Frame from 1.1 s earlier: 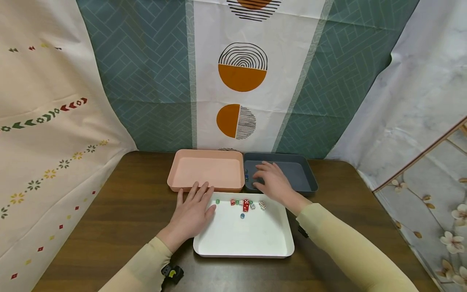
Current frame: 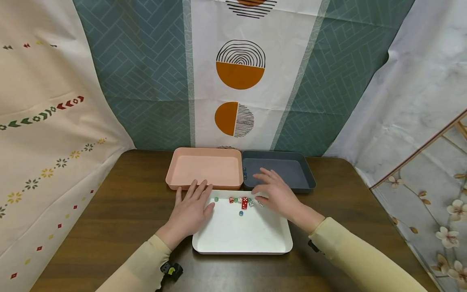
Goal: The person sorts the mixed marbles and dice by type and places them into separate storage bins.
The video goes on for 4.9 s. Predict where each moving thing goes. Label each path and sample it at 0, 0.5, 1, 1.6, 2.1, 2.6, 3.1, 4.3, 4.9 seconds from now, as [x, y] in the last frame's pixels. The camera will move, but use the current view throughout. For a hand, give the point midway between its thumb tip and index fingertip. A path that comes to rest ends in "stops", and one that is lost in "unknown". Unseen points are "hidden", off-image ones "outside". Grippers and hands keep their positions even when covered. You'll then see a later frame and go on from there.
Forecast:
teal glass marble: [250, 200] [250, 200] [251, 202] [253, 201] [257, 201] [258, 202] [258, 202] [259, 197] [260, 193]

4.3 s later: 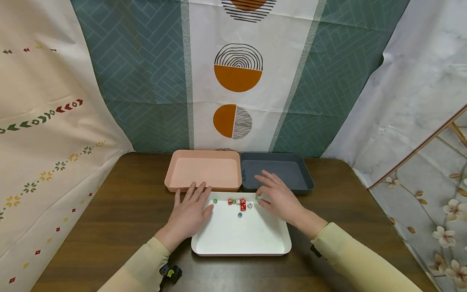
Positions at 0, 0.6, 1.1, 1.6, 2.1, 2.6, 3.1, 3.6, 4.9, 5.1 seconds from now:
teal glass marble: [258, 198] [258, 195] [259, 191] [258, 186] [259, 179] [256, 178] [252, 178] [251, 178] [247, 176] [247, 176]
right hand: [257, 201] [257, 198] [258, 193] [257, 188] [258, 181] [256, 179] stops

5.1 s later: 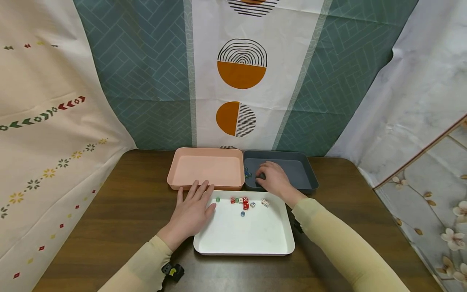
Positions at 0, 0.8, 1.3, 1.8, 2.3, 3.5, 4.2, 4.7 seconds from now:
right hand: [255, 179] [256, 184] [256, 190] [254, 198] [252, 204] [243, 215] stops

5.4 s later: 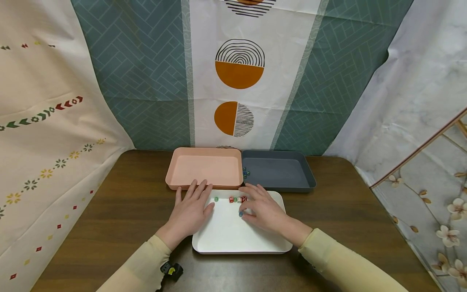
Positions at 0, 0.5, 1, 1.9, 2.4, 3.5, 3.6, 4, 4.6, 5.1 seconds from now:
blue glass marble: [241, 214] [241, 214] [242, 208] [253, 186] [255, 179] [252, 177] stops
right hand: [240, 217] [240, 217] [240, 209] [252, 189] [254, 181] [252, 178] unknown

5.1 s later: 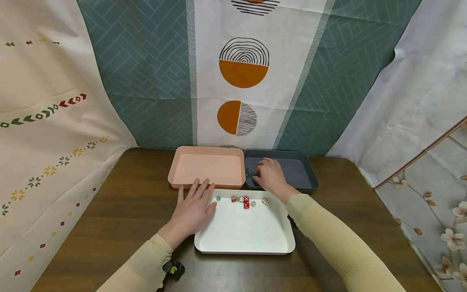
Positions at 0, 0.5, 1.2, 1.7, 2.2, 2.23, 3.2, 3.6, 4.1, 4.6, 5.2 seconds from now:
right hand: [252, 178] [254, 177] [253, 187] [248, 193] [242, 197] [241, 197] [236, 202] [236, 207] [237, 208] [238, 207] [245, 199]

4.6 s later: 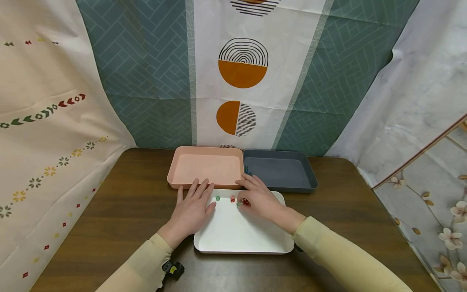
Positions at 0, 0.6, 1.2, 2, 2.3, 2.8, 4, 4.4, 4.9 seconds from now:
green glass marble: [239, 204] [245, 198] [256, 185] [261, 177] [260, 176] [257, 175] [254, 174] [254, 174] [250, 174]
right hand: [237, 207] [245, 199] [255, 187] [260, 178] [259, 177] [257, 176] stops

